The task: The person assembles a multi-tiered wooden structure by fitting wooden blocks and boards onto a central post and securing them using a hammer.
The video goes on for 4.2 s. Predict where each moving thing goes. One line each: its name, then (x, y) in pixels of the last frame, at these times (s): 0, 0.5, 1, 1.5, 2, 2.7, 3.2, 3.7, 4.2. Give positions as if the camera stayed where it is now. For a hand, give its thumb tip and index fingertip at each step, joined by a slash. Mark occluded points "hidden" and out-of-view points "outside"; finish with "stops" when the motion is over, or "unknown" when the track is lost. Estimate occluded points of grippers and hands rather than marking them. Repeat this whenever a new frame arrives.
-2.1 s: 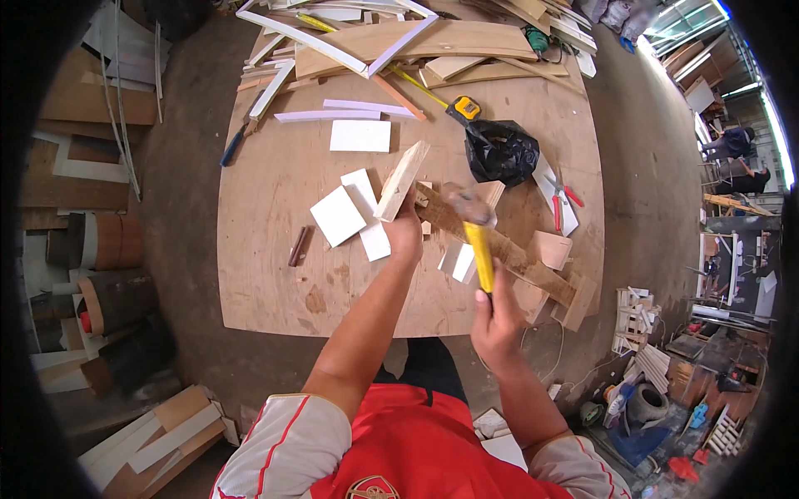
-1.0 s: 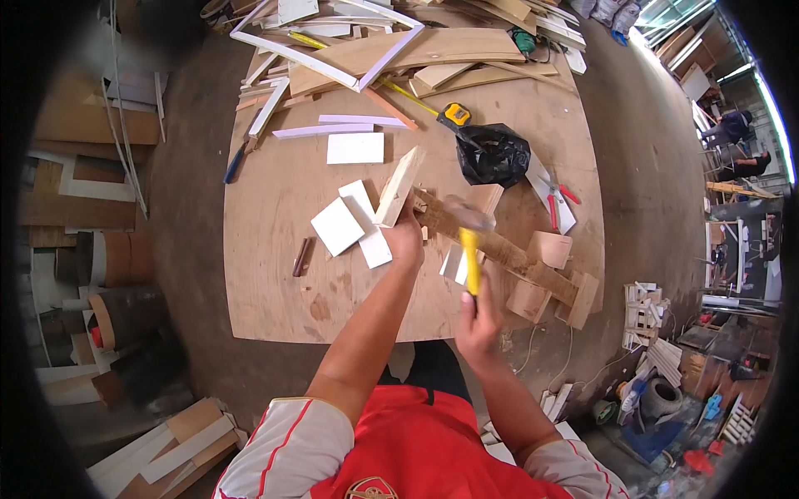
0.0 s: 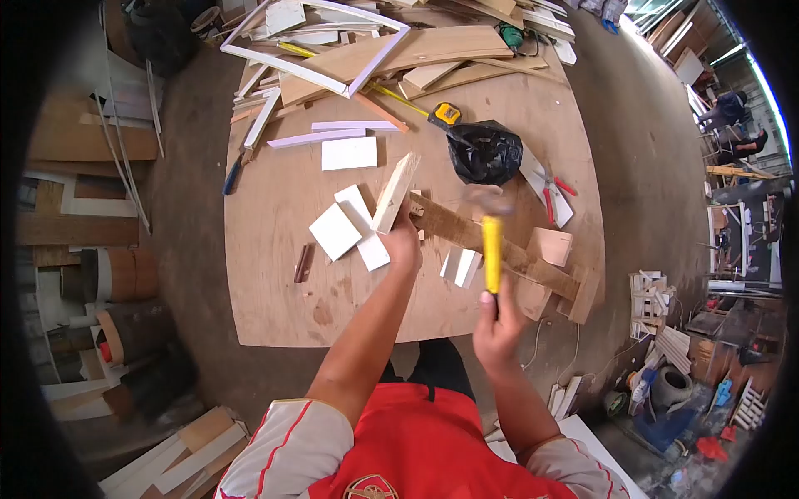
yellow-handled hammer: (492, 252) (516, 266) (510, 264) (501, 248) (514, 242) (562, 251) (568, 292) (555, 332) (549, 336)
wooden post with tiered shelves: (484, 242) (489, 243) (488, 242) (489, 244) (496, 248) (496, 256) (495, 270) (487, 271) (488, 275)
square wooden board with nail holes: (396, 192) (396, 191) (396, 191) (406, 192) (405, 196) (407, 205) (428, 192) (410, 185) (415, 183)
left hand: (400, 197)/(396, 195) (401, 195)/(400, 194) (399, 193)/(396, 192) (412, 196)/(404, 190) (411, 196)/(404, 191) (419, 195)/(418, 190) (438, 195)/(428, 186) (425, 188)/(419, 186) (430, 183)/(422, 186)
right hand: (488, 300)/(507, 271) (493, 302)/(509, 275) (490, 299)/(509, 272) (493, 290)/(501, 274) (503, 288)/(512, 273) (549, 277)/(561, 279) (553, 305)/(554, 306) (546, 329)/(545, 332) (546, 333)/(542, 334)

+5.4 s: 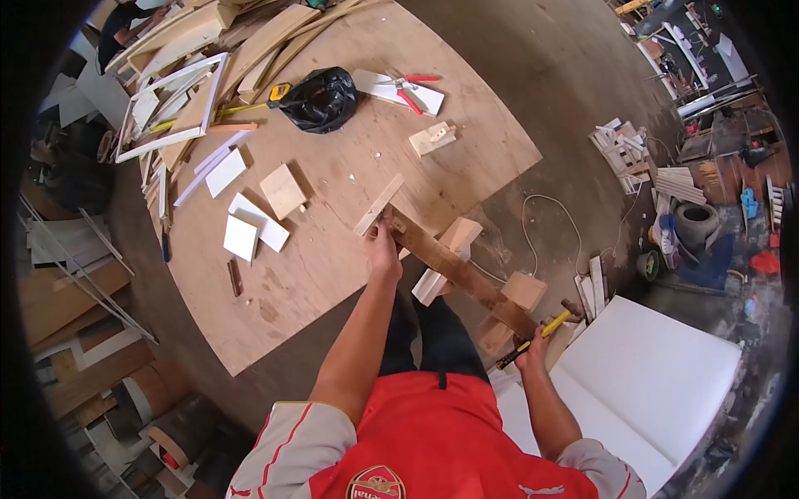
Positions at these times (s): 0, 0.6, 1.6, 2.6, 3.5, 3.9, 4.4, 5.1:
yellow-handled hammer: (537, 337) (530, 352) (532, 358) (548, 351) (454, 263) (459, 205) (443, 232) (409, 168)
wooden post with tiered shelves: (459, 273) (472, 298) (465, 299) (452, 306) (415, 324) (413, 312) (402, 313) (383, 327)
square wooden board with nail holes: (380, 205) (392, 213) (390, 210) (379, 199) (394, 190) (403, 185) stops
left hand: (384, 211)/(390, 216) (413, 224)/(413, 240) (445, 264)/(426, 274) (440, 291)/(452, 300) (411, 309)/(407, 319) (412, 307)/(413, 321) (397, 302)/(400, 317) (375, 315)/(392, 330)
right hand: (542, 323)/(541, 321) (530, 343)/(529, 343) (532, 349)/(530, 349) (543, 350)/(541, 352) (467, 288)/(468, 270) (471, 227)/(470, 217) (461, 250)/(455, 232) (417, 178)/(411, 162)

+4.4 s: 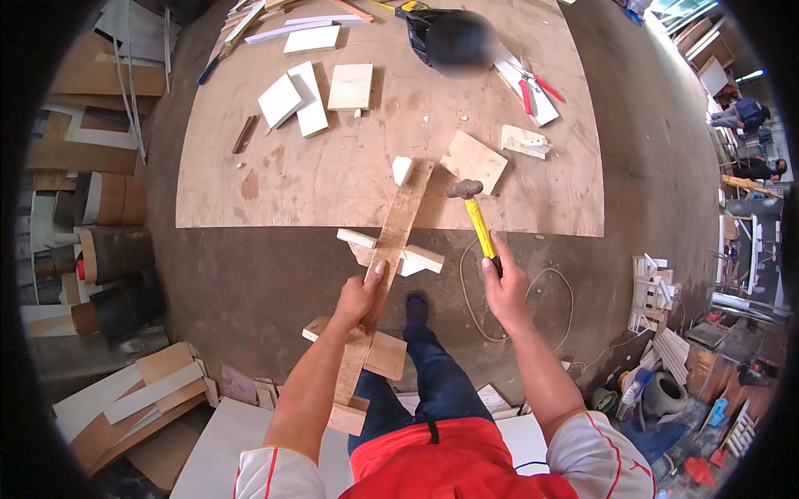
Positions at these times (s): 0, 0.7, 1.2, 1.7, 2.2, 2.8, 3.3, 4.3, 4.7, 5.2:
yellow-handled hammer: (481, 230) (488, 149) (489, 151) (489, 151) (489, 151) (489, 151) (489, 151) (489, 151) (488, 151) (468, 170)
wooden post with tiered shelves: (377, 282) (350, 280) (325, 275) (325, 274) (331, 275) (333, 274) (338, 270) (336, 270) (340, 272) (343, 271)
left hand: (381, 267)/(372, 285) (351, 263)/(355, 291) (319, 285)/(317, 306) (327, 276)/(324, 292) (335, 270)/(328, 290) stops
right hand: (488, 259)/(494, 237) (490, 162)/(496, 143) (381, 169)/(388, 152) (381, 173)/(390, 171) (375, 176)/(384, 170) (379, 180)/(386, 167) (373, 184)/(385, 169) (370, 191)/(384, 172) (488, 165)/(506, 154) (474, 204)/(482, 191)

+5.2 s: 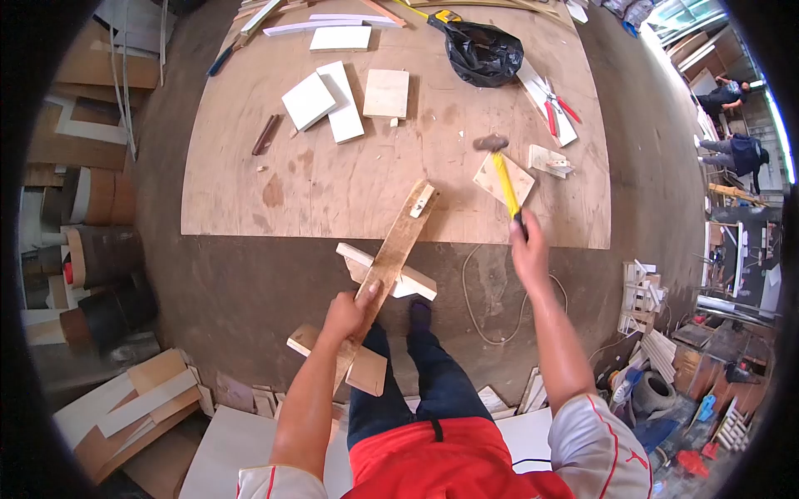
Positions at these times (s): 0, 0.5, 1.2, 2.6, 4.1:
yellow-handled hammer: (508, 190) (460, 236) (458, 234) (463, 237) (456, 236)
right hand: (515, 223)/(520, 211) (480, 270)/(482, 249) (483, 266)/(484, 241) (479, 271)/(483, 247) (479, 264)/(478, 240)

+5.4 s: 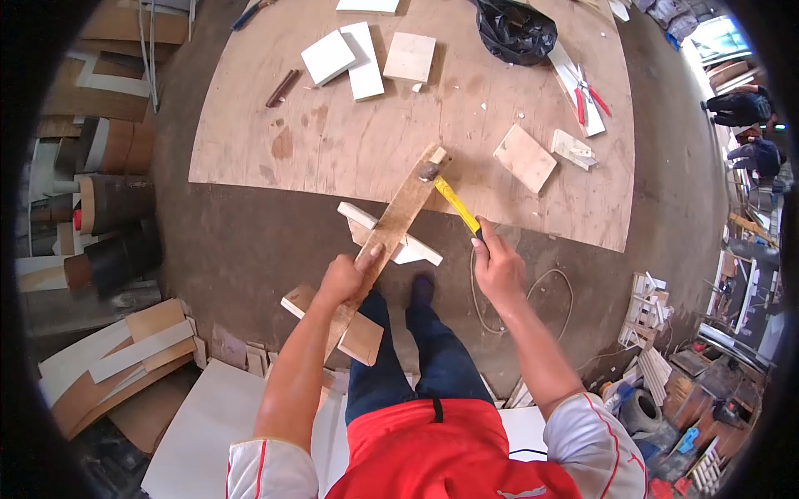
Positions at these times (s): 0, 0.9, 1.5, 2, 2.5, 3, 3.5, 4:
yellow-handled hammer: (461, 211) (462, 206) (461, 210) (467, 205) (509, 228) (429, 136) (399, 31) (458, 12)
wooden post with tiered shelves: (375, 254) (370, 260) (371, 264) (372, 262) (353, 288) (75, 328) hidden hidden
left hand: (379, 245)/(359, 276) (378, 247)/(362, 278) (378, 250)/(364, 280) (376, 247)/(362, 278) (363, 269)/(354, 292) (187, 252)/(219, 265) (121, 74)/(154, 81) outside/(267, 15)
right hand: (480, 239)/(483, 216) (481, 239)/(483, 214) (479, 240)/(483, 216) (487, 240)/(491, 216) (516, 268)/(519, 256) (439, 213)/(454, 187) (407, 99)/(430, 68) (470, 56)/(485, 38)

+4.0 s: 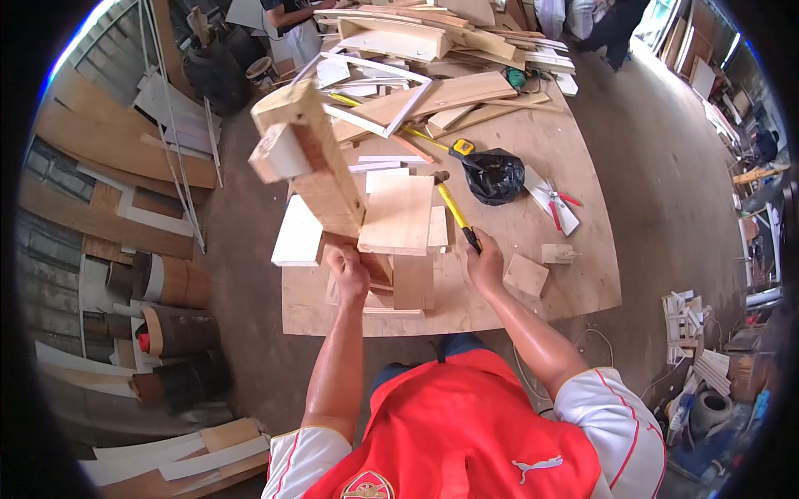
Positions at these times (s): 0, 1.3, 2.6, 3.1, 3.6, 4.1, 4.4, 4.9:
yellow-handled hammer: (456, 212) (476, 251) stops
wooden post with tiered shelves: (350, 231) (351, 260) (255, 426) (255, 426) (275, 399) (306, 394) (321, 398) (328, 395)
square wooden board with nail holes: (526, 276) (521, 272) (200, 438) (203, 385) (229, 327) (242, 300) (241, 302) (235, 301)
left hand: (340, 248)/(351, 251) (364, 275)/(355, 256) (268, 266)/(261, 239) (266, 392)/(175, 221) (273, 355)/(198, 185) (291, 278)/(171, 189) (295, 273)/(160, 211) (291, 267)/(190, 211)
right hand: (470, 246)/(475, 229) (518, 284)/(528, 254) (310, 476)/(214, 348) (285, 406)/(216, 312) (328, 323)/(223, 300) (302, 295)/(227, 281) (309, 289)/(227, 273) (304, 298)/(228, 278)

